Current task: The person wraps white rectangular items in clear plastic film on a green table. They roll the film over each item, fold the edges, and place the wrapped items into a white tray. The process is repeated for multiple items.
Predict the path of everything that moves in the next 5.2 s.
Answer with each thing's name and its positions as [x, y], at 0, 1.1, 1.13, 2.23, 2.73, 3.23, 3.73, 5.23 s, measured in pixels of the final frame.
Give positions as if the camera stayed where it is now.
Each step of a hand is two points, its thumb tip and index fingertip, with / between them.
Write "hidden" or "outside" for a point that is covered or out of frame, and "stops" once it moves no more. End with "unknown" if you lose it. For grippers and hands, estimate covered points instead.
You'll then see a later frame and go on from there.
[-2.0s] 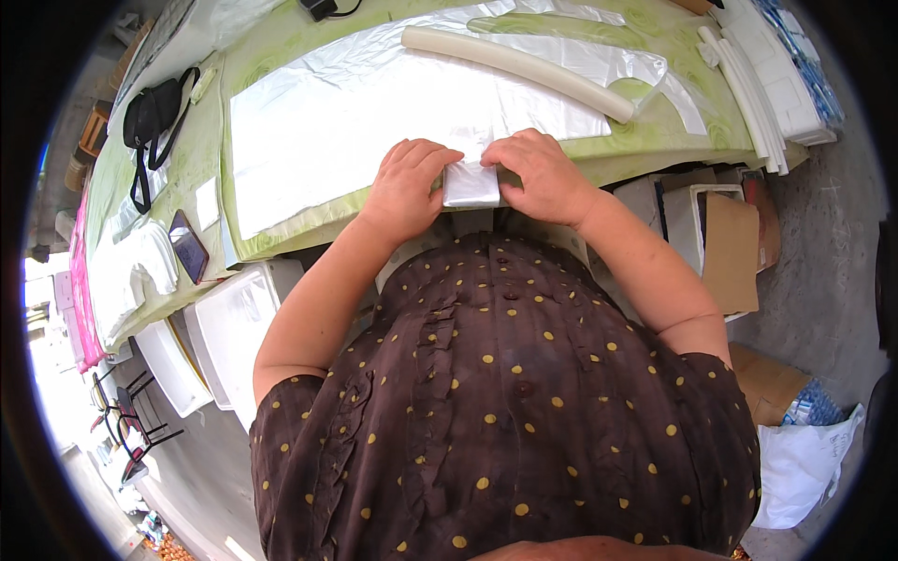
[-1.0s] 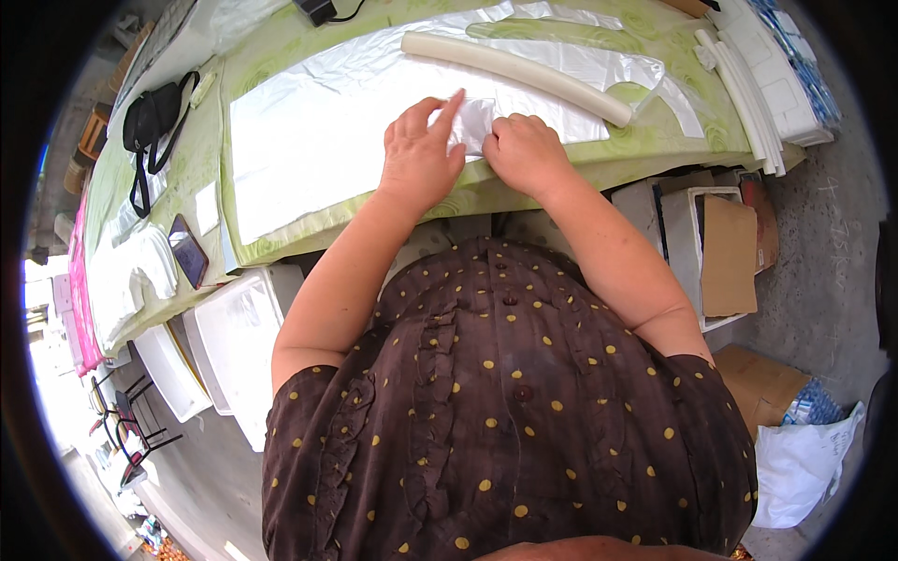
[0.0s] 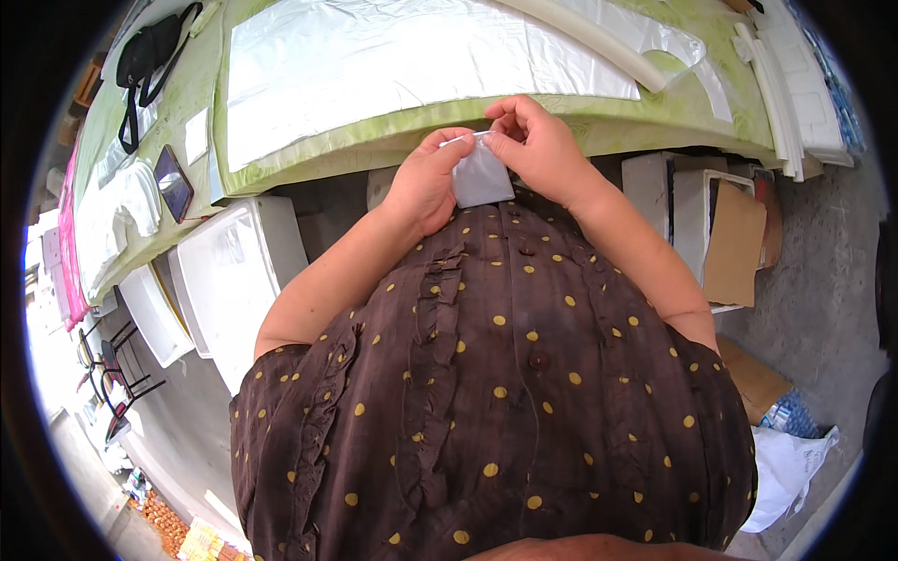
cream rolling tube: [578, 27] [578, 27] [578, 27] [502, 49] [493, 51] stops
translucent white plastic bag: [480, 173] [205, 131] [203, 129] [192, 136] stops
translucent white plastic bag: [428, 56] [428, 56] [428, 56] [428, 56] [521, 25] [532, 23] [553, 41] [486, 30]
left hand: [464, 135]/[468, 130] [199, 129]/[196, 122] [203, 126]/[198, 119] [515, 90]/[518, 57] [577, 83]/[565, 69] [573, 71]/[566, 68] [570, 44]/[564, 45] [374, 9]/[369, 8]
right hand: [488, 137]/[491, 118] [494, 123]/[493, 117] [497, 123]/[495, 118] [564, 102]/[580, 72] [587, 126]/[582, 112] [599, 126]/[597, 108] [585, 126]/[589, 104] [638, 40]/[647, 39]

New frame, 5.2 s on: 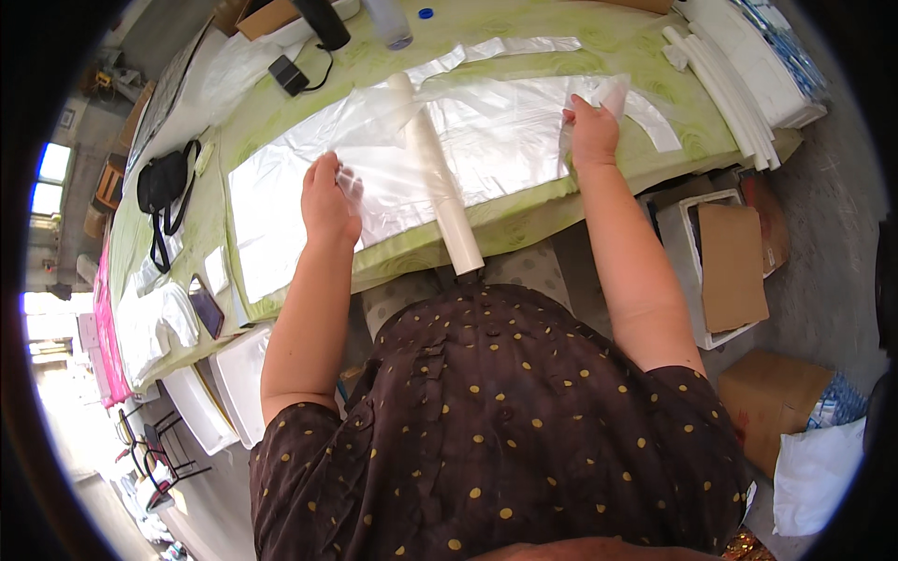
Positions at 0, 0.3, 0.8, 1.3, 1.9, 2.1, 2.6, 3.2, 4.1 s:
cream rolling tube: [436, 170] [436, 170] [436, 170] [436, 170] [420, 175] [406, 181] [387, 188] stops
translucent white plastic bag: [449, 129] [415, 144] [414, 150] [425, 143] [436, 125] [423, 139] [414, 155] [422, 146] [409, 157]
left hand: [331, 156]/[329, 153] [326, 179]/[313, 168] [396, 208]/[381, 178] [421, 168]/[412, 138] [428, 158]/[433, 138] [404, 165]/[400, 151] [387, 204]/[383, 177] stops
right hand: [570, 101]/[582, 94] [575, 96]/[584, 84] [662, 111]/[647, 107] [532, 154]/[527, 133] [428, 234]/[413, 221] [452, 200]/[441, 183] [392, 130]/[390, 102] [575, 61]/[597, 36] [396, 133]/[393, 100]

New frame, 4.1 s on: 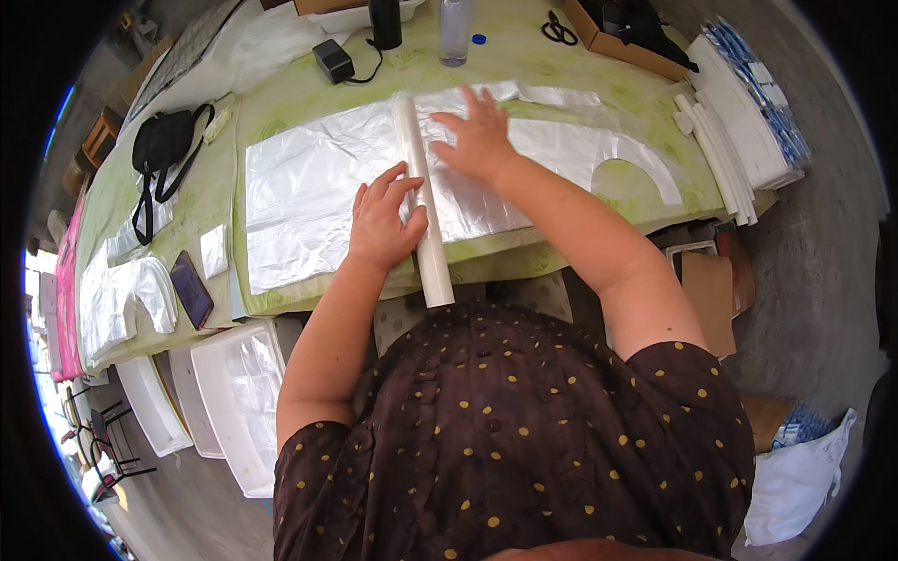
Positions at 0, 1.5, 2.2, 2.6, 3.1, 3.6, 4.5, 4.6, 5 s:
cream rolling tube: [421, 195] [382, 205] [263, 203] [264, 211] [423, 195] [458, 208] [526, 261] [548, 280] [590, 326]
translucent white plastic bag: [442, 174] [380, 187] [262, 178] [258, 184] [412, 171] [452, 193] [468, 201] stops
left hand: [418, 211]/[417, 183] [377, 216]/[376, 202] [299, 205]/[255, 185] [256, 189]/[259, 185] [416, 165]/[385, 138] [452, 157]/[415, 127] [408, 135]/[402, 137] [413, 135]/[403, 137] [420, 129]/[396, 102]
right hand: [435, 148]/[437, 115] [482, 291]/[475, 282] [501, 290]/[496, 285] [492, 287]/[483, 269] [446, 289]/[443, 219] [490, 292]/[489, 229] [587, 361]/[577, 303] [614, 383]/[604, 339] [633, 399]/[628, 369]

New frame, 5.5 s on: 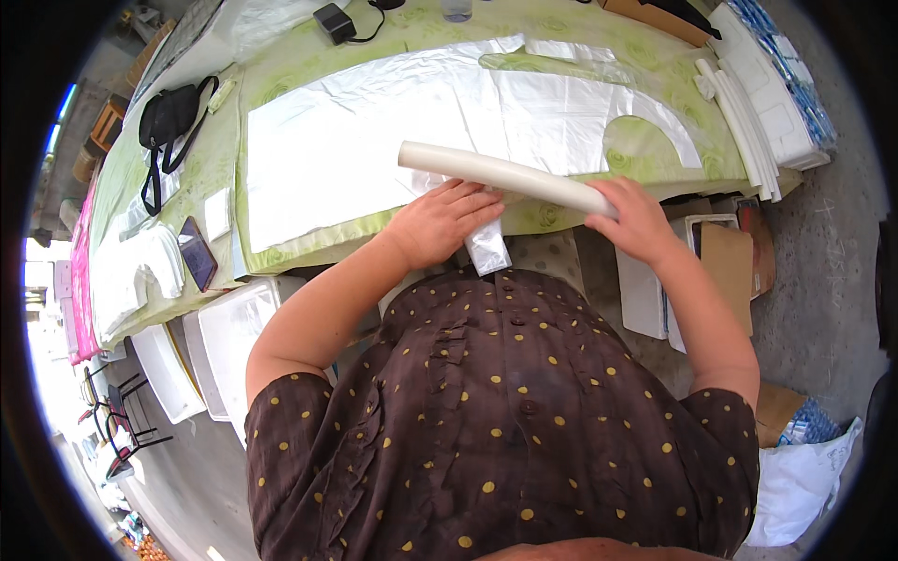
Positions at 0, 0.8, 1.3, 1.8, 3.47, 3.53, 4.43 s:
cream rolling tube: [511, 177] [540, 99] stops
translucent white plastic bag: [476, 230] [467, 164] [469, 159] [472, 162] [477, 155] [485, 157] [460, 227]
left hand: [462, 228]/[500, 204] [462, 184]/[443, 133] [485, 187]/[483, 130] [482, 197]/[461, 136] [470, 181]/[463, 128] [479, 185]/[478, 133] [457, 213]/[470, 212]
right hand: [591, 220]/[594, 184] [479, 187]/[480, 175] [478, 155]/[484, 141] [481, 165]/[482, 132] [489, 157]/[502, 162] [490, 157]/[502, 160] [486, 219]/[473, 175]

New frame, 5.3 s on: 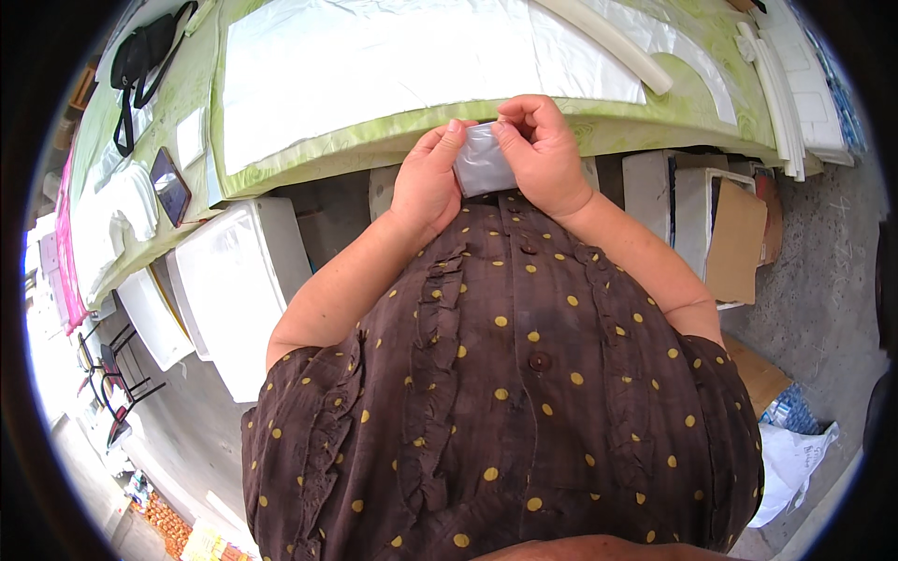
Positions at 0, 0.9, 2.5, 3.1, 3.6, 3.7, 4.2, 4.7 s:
cream rolling tube: [595, 25] [595, 25] [523, 71] [520, 75] [520, 75] [520, 75] [520, 75] [502, 69]
translucent white plastic bag: [484, 158] [308, 93] [189, 137] stops
translucent white plastic bag: [435, 56] [435, 56] [435, 56] [603, 52] outside outside [471, 27] [509, 23]
left hand: [454, 123]/[471, 123] [304, 116]/[302, 94] [538, 84]/[539, 58] [595, 33]/[583, 30] outside outside [389, 10]/outside [477, 43]/[488, 5]
right hand: [495, 128]/[500, 112] [492, 147]/[490, 117] [581, 119]/[594, 88] [613, 121]/[612, 102] [543, 20]/outside [534, 35]/outside [560, 105]/[556, 80] [510, 123]/[503, 97]

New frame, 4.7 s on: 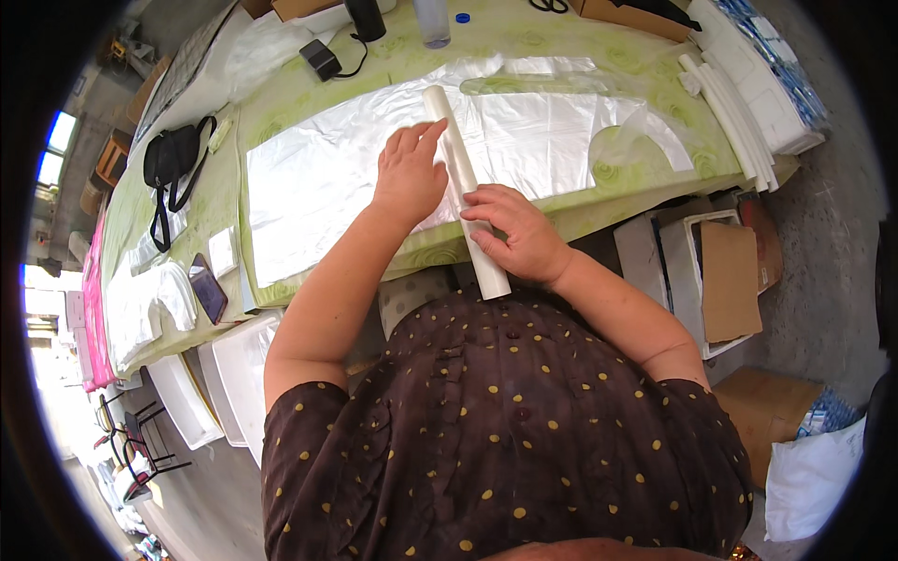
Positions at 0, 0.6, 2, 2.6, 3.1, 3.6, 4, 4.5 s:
cream rolling tube: [466, 189] [407, 207] [347, 218] [262, 233] [344, 207] [405, 210] [476, 195] [491, 205]
translucent white plastic bag: [466, 144] [428, 147] [344, 178] [258, 195] [327, 167] [387, 176] [455, 169] [473, 186]
left hand: [445, 166]/[448, 130] [414, 191]/[425, 167] [332, 220]/[334, 212] [283, 236]/[249, 211] [317, 175]/[341, 160] [407, 194]/[391, 170] [400, 133]/[360, 110] [408, 119]/[407, 123]
right hand: [479, 235]/[469, 215] [434, 158]/[431, 129] [446, 262]/[437, 251] [492, 271]/[485, 263] [430, 292]/[418, 223] [441, 291]/[430, 220] [518, 273]/[507, 210] [548, 293]/[539, 224]

